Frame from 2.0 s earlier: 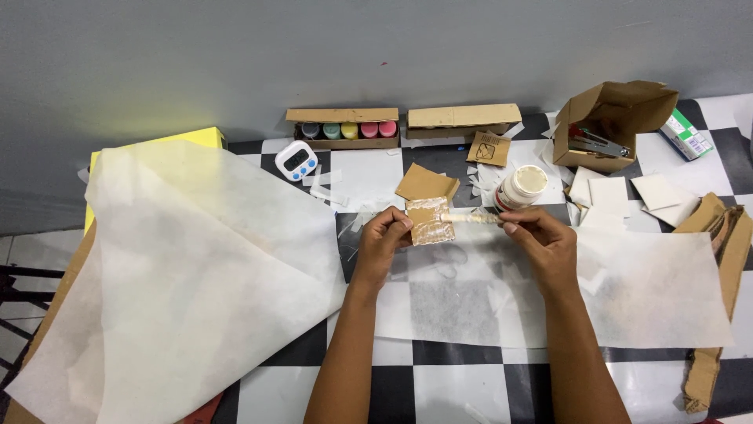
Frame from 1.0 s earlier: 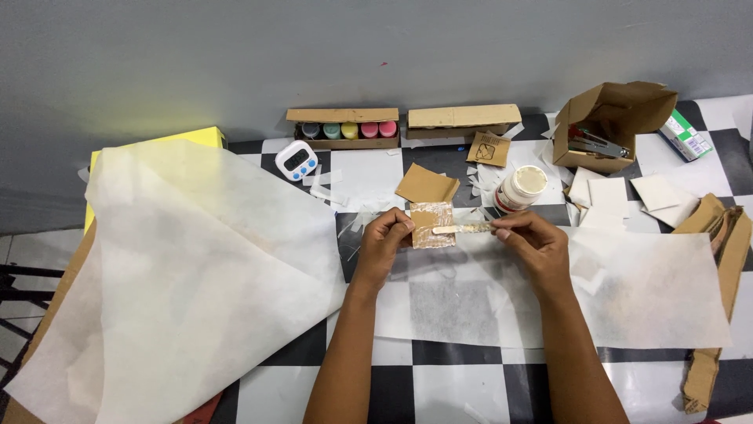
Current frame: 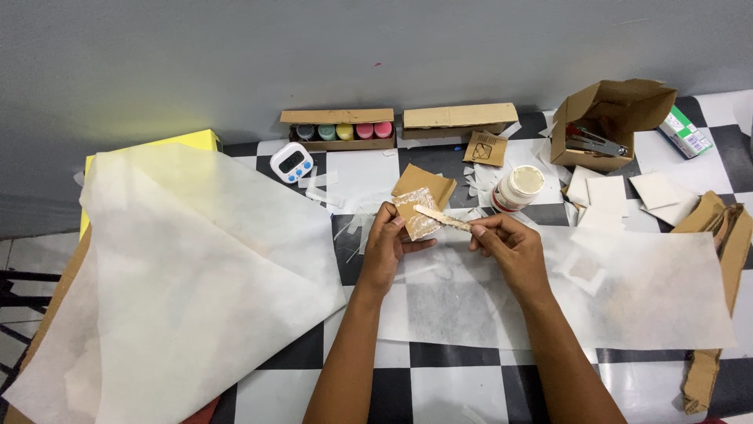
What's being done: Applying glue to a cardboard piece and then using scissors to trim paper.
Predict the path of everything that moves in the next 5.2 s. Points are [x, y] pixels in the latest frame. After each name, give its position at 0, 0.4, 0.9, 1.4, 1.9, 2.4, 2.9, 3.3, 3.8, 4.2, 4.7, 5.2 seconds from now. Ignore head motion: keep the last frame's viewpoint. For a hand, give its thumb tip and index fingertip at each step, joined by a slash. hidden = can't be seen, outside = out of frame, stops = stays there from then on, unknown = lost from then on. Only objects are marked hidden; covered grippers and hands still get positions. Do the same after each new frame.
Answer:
wooden craft stick: [445, 218] [447, 224] [439, 216] [449, 227] [538, 172] [547, 176] [528, 178] [524, 187] [525, 175] [539, 173] [489, 201] [449, 211]
left hand: [403, 211]/[408, 216] [401, 216]/[402, 211] [399, 216]/[399, 205] [391, 213]/[397, 203] [391, 217]/[399, 191] [389, 219]/[396, 195] [389, 218]/[393, 198] [391, 217]/[394, 201] [390, 217]/[392, 202] [391, 218]/[392, 204] [387, 215]/[406, 194] [398, 215]/[418, 207]
right hand: [474, 228]/[468, 224] [480, 229]/[470, 227] [467, 234]/[466, 225] [475, 236]/[477, 228] [571, 169]/[571, 164] [572, 169]/[568, 161] [536, 177]/[536, 173] [538, 183]/[533, 181] [533, 181]/[531, 175] [553, 169]/[549, 165] [533, 202]/[531, 196] [485, 221]/[482, 209]

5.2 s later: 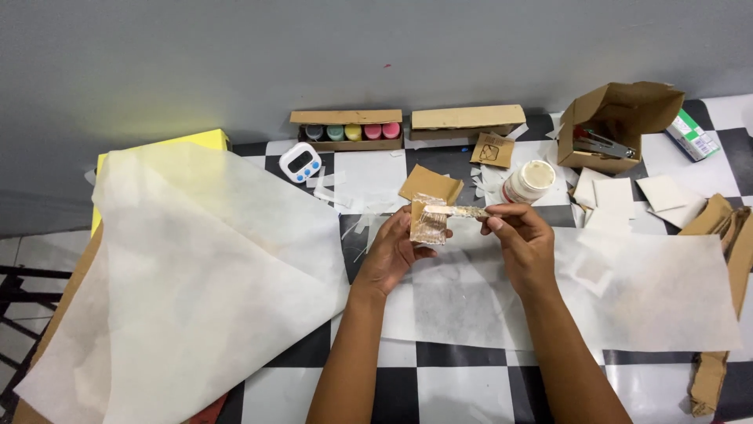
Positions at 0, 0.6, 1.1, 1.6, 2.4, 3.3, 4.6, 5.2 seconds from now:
left hand: [407, 214]/[426, 207] [412, 215]/[428, 210] [414, 215]/[432, 212] [422, 225]/[418, 202] [422, 225]/[413, 201] [414, 219]/[403, 195] [410, 219]/[434, 213] [412, 221]/[434, 217]
right hand: [493, 220]/[490, 209] [490, 223]/[489, 213] [492, 220]/[487, 210] [491, 219]/[486, 212] [488, 219]/[480, 211] [478, 227]/[475, 216] [484, 230]/[485, 219] [483, 231]/[483, 221]

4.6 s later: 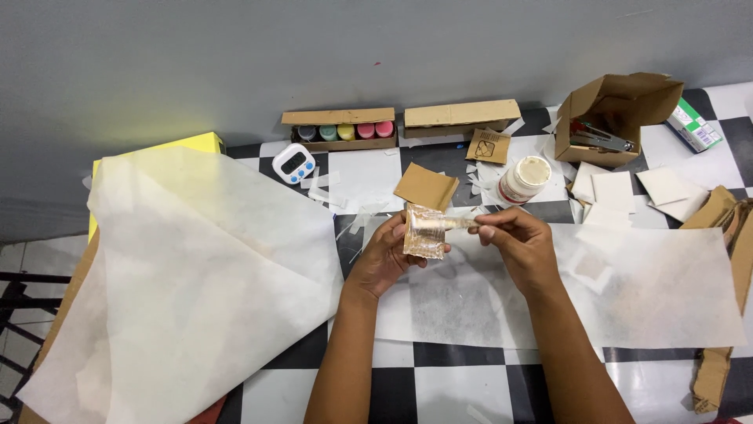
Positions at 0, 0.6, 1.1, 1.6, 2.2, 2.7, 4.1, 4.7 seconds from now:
small glue-coated cardboard square: [425, 232] [428, 234] [428, 235] [429, 234] [428, 233] [427, 233] [413, 209] [409, 207]
wooden craft stick: [448, 223] [446, 225] [445, 238] [447, 235] [448, 231] [452, 228] [450, 206] [433, 219]
left hand: [403, 223]/[428, 215] [405, 225]/[428, 219] [408, 222]/[431, 217] [407, 225]/[427, 220] [407, 223]/[428, 217] [406, 224]/[428, 217] [411, 224]/[394, 191] [406, 223]/[389, 194]
right hand: [480, 231]/[481, 219] [479, 232]/[479, 222] [478, 240]/[479, 229] [480, 238]/[483, 228] [480, 235]/[477, 226] [490, 229]/[483, 222] [481, 220]/[480, 208] [467, 232]/[462, 223]

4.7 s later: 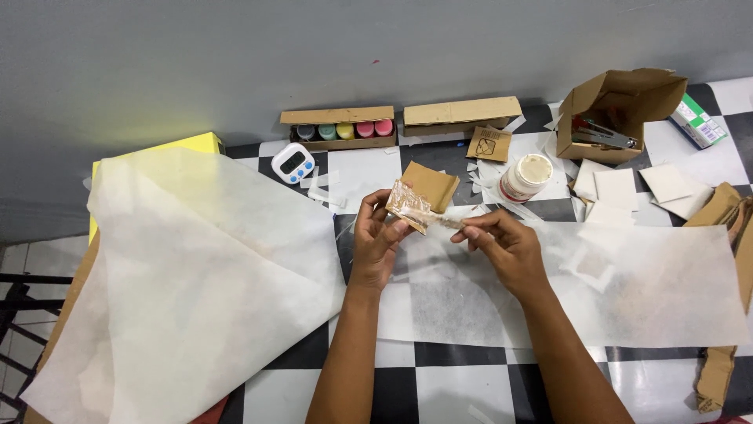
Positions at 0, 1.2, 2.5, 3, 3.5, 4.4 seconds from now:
small glue-coated cardboard square: [408, 206] [393, 199] [408, 208] [407, 206] [407, 206] [412, 208]
left hand: [405, 223]/[388, 193] [391, 215]/[374, 191] [407, 220]/[389, 194] [406, 218]/[389, 194] [406, 218]/[390, 195] [412, 219]/[396, 193]

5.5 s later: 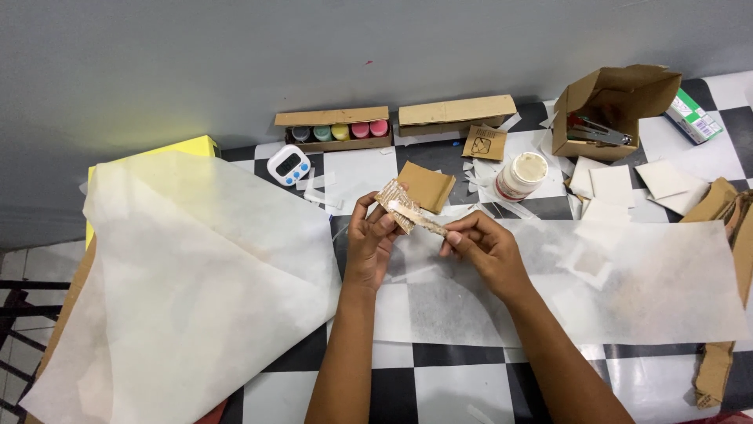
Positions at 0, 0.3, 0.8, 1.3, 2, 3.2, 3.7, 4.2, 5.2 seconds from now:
wooden craft stick: [419, 219] [424, 215] [420, 222] [434, 208] [423, 215] [430, 209] [419, 231] [430, 212] [467, 195]
left hand: [395, 212]/[383, 190] [394, 213]/[382, 191] [397, 212]/[385, 190] [391, 212]/[380, 192] [393, 214]/[388, 195] [381, 212]/[375, 194] [375, 210]/[369, 190] [375, 211]/[368, 191] [365, 213]/[379, 191]
right hand: [449, 235]/[444, 227] [452, 231]/[448, 221] [452, 233]/[445, 227] [464, 226]/[458, 218] [455, 232]/[449, 222] [459, 228]/[454, 219] [452, 239]/[444, 232] [461, 230]/[456, 222] [508, 209]/[500, 202]

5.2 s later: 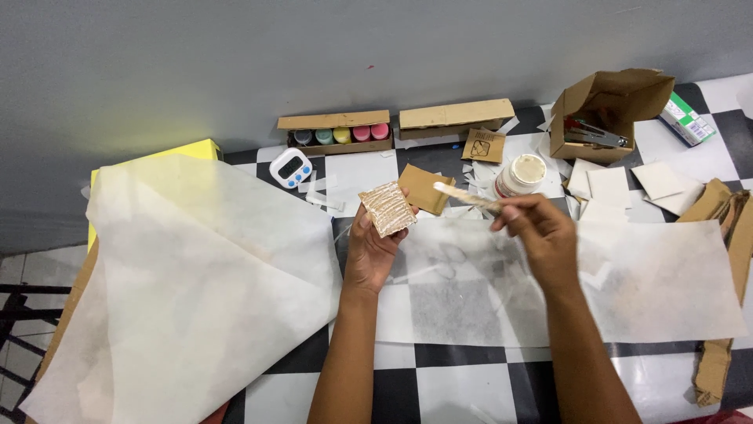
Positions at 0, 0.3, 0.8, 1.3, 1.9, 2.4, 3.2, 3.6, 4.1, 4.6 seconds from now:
small glue-coated cardboard square: [388, 208] [390, 211] [396, 220] [343, 203] [323, 205] [375, 211] [415, 218] [433, 219] [434, 212] [424, 223]
wooden craft stick: [467, 197] [554, 181] [541, 171] stops
long white paper strip: [554, 281] [554, 281] [554, 281] [548, 282] [547, 302] [564, 309] [563, 302] stops
left hand: [367, 214]/[380, 193] [370, 216]/[393, 190] [370, 215]/[404, 197] [321, 210]/[342, 184] [302, 214]/[317, 183] [351, 217]/[370, 190] [424, 236]/[405, 200] [427, 234]/[429, 197] [425, 234]/[420, 192] [364, 217]/[368, 196]
right hand: [507, 209]/[500, 203] [593, 184]/[591, 176] [560, 165]/[556, 164] [494, 251]/[484, 221] [474, 267]/[474, 229] [441, 265]/[436, 223] [428, 246]/[424, 206] [417, 230]/[434, 205] [420, 227]/[438, 192] [419, 244]/[418, 210]

